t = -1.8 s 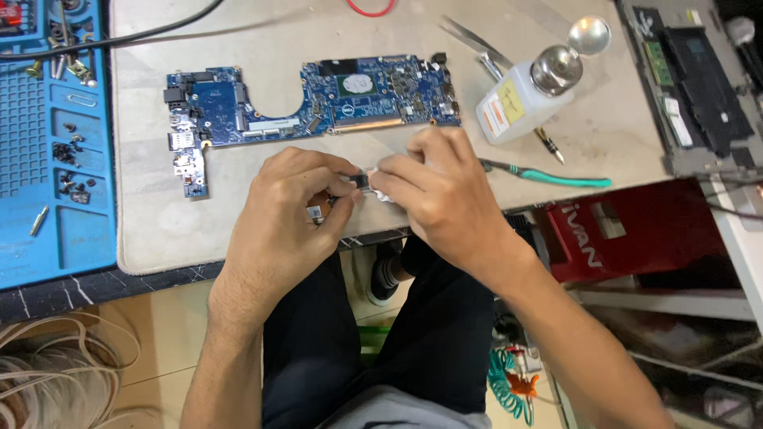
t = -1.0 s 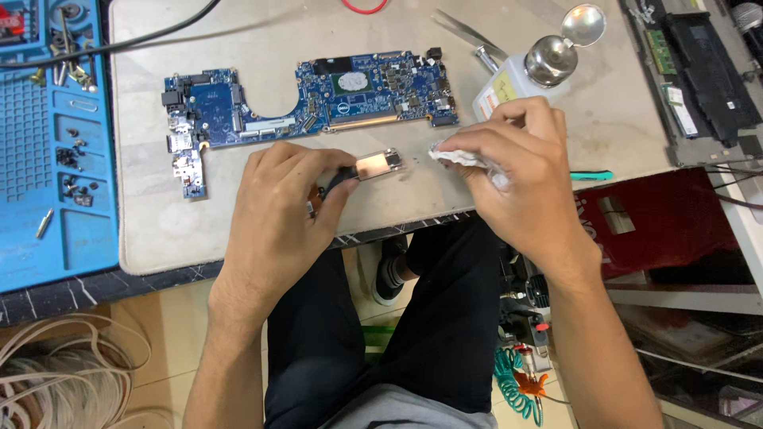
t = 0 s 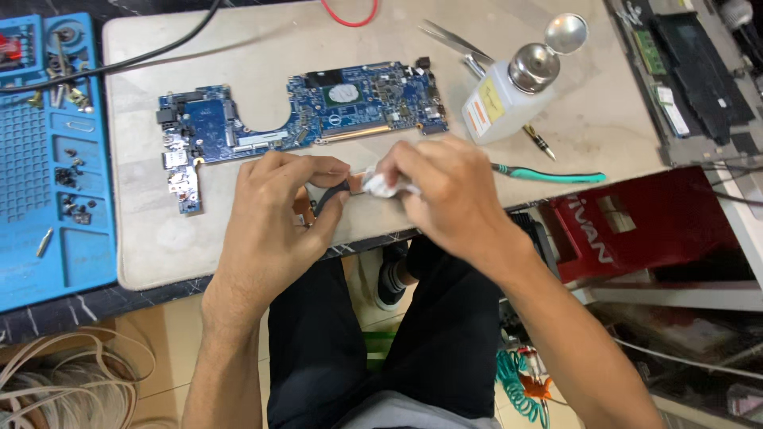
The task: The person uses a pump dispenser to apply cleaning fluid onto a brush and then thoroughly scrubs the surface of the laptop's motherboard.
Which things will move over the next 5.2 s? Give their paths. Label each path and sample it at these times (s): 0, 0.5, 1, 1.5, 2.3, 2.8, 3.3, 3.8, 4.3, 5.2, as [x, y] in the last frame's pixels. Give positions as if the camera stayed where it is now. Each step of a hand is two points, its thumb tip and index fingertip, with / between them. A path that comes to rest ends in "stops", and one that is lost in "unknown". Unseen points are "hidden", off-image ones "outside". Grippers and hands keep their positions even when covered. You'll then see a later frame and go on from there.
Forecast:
laptop cooling fan with copper heatsink: [331, 193] [331, 193] [335, 195] [328, 199] [334, 194] [335, 194] [319, 197] [325, 193] [321, 188] [360, 204]
crumpled white tissue: [384, 185] [369, 190] [425, 167] [360, 194] [445, 128] [400, 185] [409, 179] [412, 142] [328, 17] [358, 23]
left hand: [337, 202]/[347, 178] [342, 202]/[350, 177] [344, 206]/[351, 179] [346, 205]/[353, 178] [349, 208]/[350, 176] [348, 209]/[354, 168] [321, 209]/[280, 141] [314, 212]/[288, 152] [304, 202]/[283, 146] [341, 212]/[331, 187]
right hand: [383, 176]/[388, 177] [414, 187]/[382, 186] [434, 165]/[438, 183] [377, 181]/[387, 206] [416, 147]/[442, 133] [363, 213]/[367, 164] [369, 191]/[386, 164] [371, 153]/[379, 116] [324, 48]/[309, 8] [394, 205]/[391, 205]

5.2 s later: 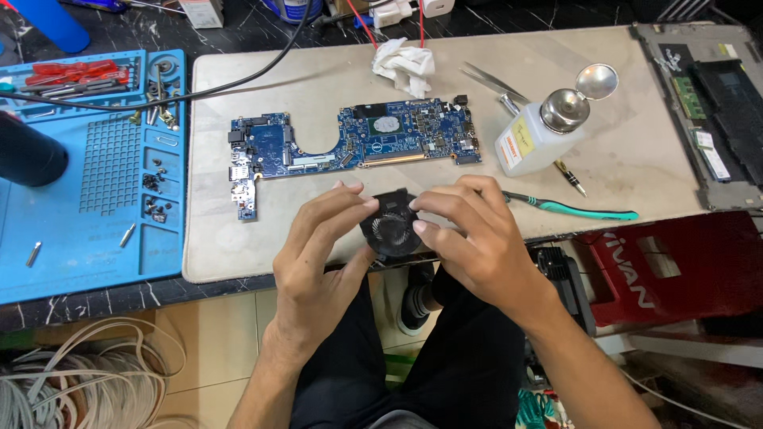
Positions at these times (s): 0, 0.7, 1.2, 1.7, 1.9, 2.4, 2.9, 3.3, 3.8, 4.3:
laptop cooling fan with copper heatsink: [395, 224] [394, 221] [372, 216] [370, 218] [371, 214] [370, 214] [354, 212] stops
green and black toothbrush: [566, 210] [566, 210] [566, 210] [566, 210] [566, 210] [478, 220] [376, 227] [381, 215] [383, 214] [378, 227]
left hand: [377, 230]/[371, 207] [363, 220]/[370, 208] [375, 247]/[358, 186] [368, 249]/[360, 192] [362, 249]/[354, 191] [363, 248]/[344, 183] stops
right hand: [425, 227]/[422, 226] [423, 221]/[420, 226] [393, 225]/[392, 222] [394, 249]/[394, 241] [430, 215]/[436, 210] [480, 227]/[484, 209] [407, 231]/[412, 229] [406, 221]/[415, 222] [410, 218]/[417, 223] [402, 232]/[410, 233]

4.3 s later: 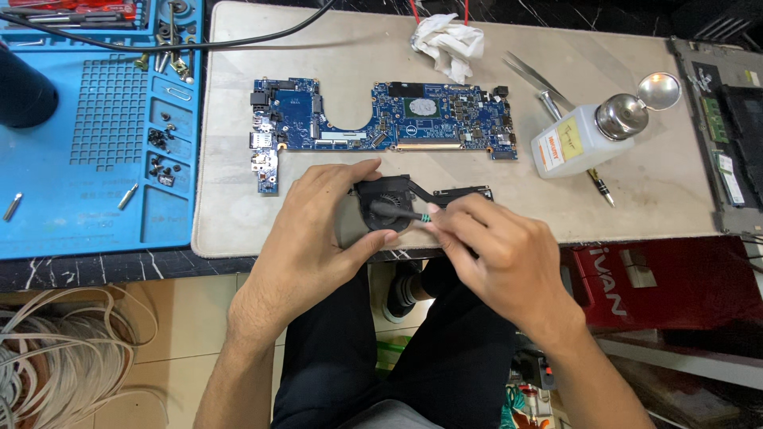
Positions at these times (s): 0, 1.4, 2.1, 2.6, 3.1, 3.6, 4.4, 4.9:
laptop cooling fan with copper heatsink: [392, 199] [391, 205] [395, 202] [408, 199] [403, 201] [395, 199] [357, 211] [368, 206]
crumpled white tissue: [448, 45] [448, 45] [448, 45] [448, 45] [448, 45] [416, 92] [379, 199] [421, 207]
green and black toothbrush: [429, 218] [435, 208] [477, 204] [563, 197] [586, 209] stops
right hand: [434, 224]/[442, 226] [438, 219]/[446, 220] [467, 211]/[473, 209] [559, 198]/[563, 195] [450, 90]/[465, 40] [423, 112]/[435, 97] [406, 214]/[383, 197] [398, 202]/[396, 204]

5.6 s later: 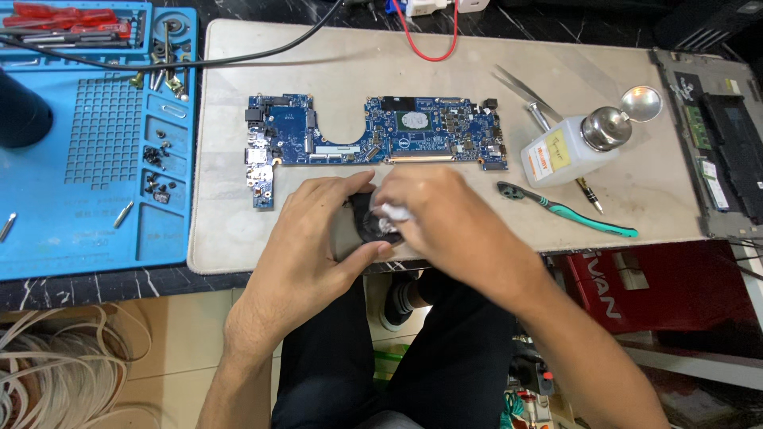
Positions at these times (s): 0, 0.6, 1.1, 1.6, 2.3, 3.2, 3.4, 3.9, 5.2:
laptop cooling fan with copper heatsink: [366, 219] [391, 214] [383, 212] [405, 218] [386, 225] outside outside [97, 224] [333, 106]
crumpled white tissue: [393, 214] [461, 117] [446, 79] stops
black handheld electric air blower: [19, 111] [19, 111] [19, 111] [19, 111] [19, 111] outside outside [279, 240] [461, 267]
left hand: [389, 247]/[373, 174] [387, 247]/[371, 175] [385, 249]/[373, 172] [379, 222]/[376, 180] [372, 229]/[366, 171] outside outside [60, 254]/[66, 191] [303, 127]/[306, 60]
right hand: [394, 218]/[372, 210] [442, 117]/[445, 116] [415, 178]/[406, 153] [438, 222]/[444, 225] [424, 248]/[418, 246] outside outside [268, 241]/[251, 215] [518, 266]/[441, 202]

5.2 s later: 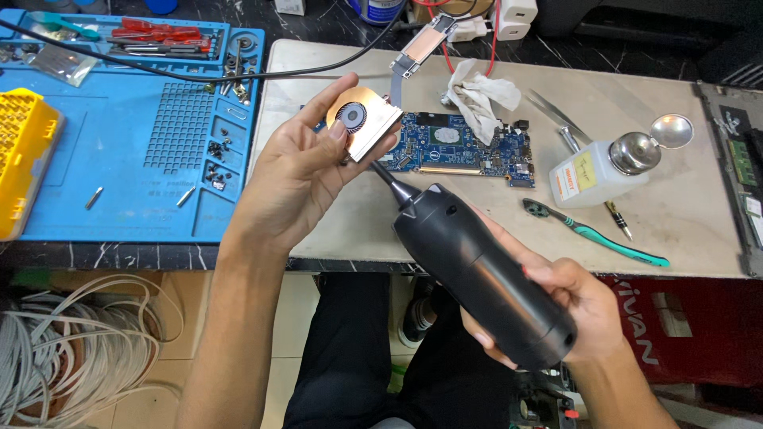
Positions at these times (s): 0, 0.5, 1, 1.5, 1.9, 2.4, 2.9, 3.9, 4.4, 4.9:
laptop cooling fan with copper heatsink: [374, 116] [382, 121] [381, 119] [379, 119] [379, 121] [381, 133] [385, 139] stops
black handheld electric air blower: [479, 272] [480, 274] [477, 266] [477, 267] [476, 272] [500, 268] [506, 276] [494, 279] [493, 278] [500, 279]
left hand: [347, 131]/[355, 76] [360, 134]/[364, 81] [357, 133]/[361, 82] [354, 133]/[358, 84] [354, 135]/[358, 86] [353, 145]/[364, 95] [357, 149]/[373, 99] stops
right hand: [535, 275]/[466, 211] [536, 279]/[465, 215] [529, 274]/[463, 208] [527, 272]/[461, 208] [527, 277]/[460, 213] [557, 274]/[479, 208] [563, 277]/[475, 217] [546, 280]/[461, 217] stops

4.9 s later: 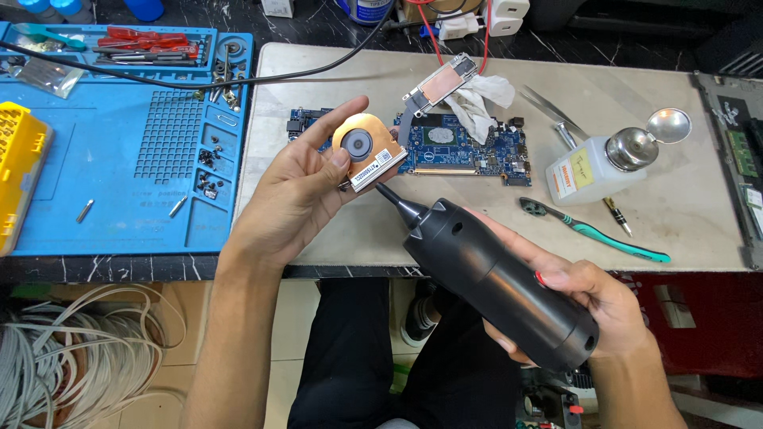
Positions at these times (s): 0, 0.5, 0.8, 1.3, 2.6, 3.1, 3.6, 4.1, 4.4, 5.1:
laptop cooling fan with copper heatsink: [379, 143] [380, 144] [379, 146] [379, 146] [376, 178] [362, 180] [355, 169] [346, 149] [341, 145] [339, 137]
black handheld electric air blower: [497, 280] [497, 280] [499, 279] [496, 283] [569, 328] [528, 303] [522, 301] [512, 294] [507, 287] [504, 266]
left hand: [348, 153]/[366, 102] [350, 155]/[368, 101] [349, 155]/[367, 104] [351, 155]/[366, 102] [361, 201]/[359, 203] [331, 221]/[332, 217] [325, 201]/[327, 187] [321, 180]/[322, 171] [322, 175]/[322, 163] [325, 163]/[315, 169]
right hand: [549, 281]/[465, 217] [549, 280]/[464, 216] [550, 278]/[467, 214] [548, 281]/[462, 221] [630, 322]/[524, 240] [585, 303]/[482, 216] [572, 288]/[473, 211] [568, 289]/[463, 210] [560, 285]/[460, 200] [564, 262]/[458, 190]

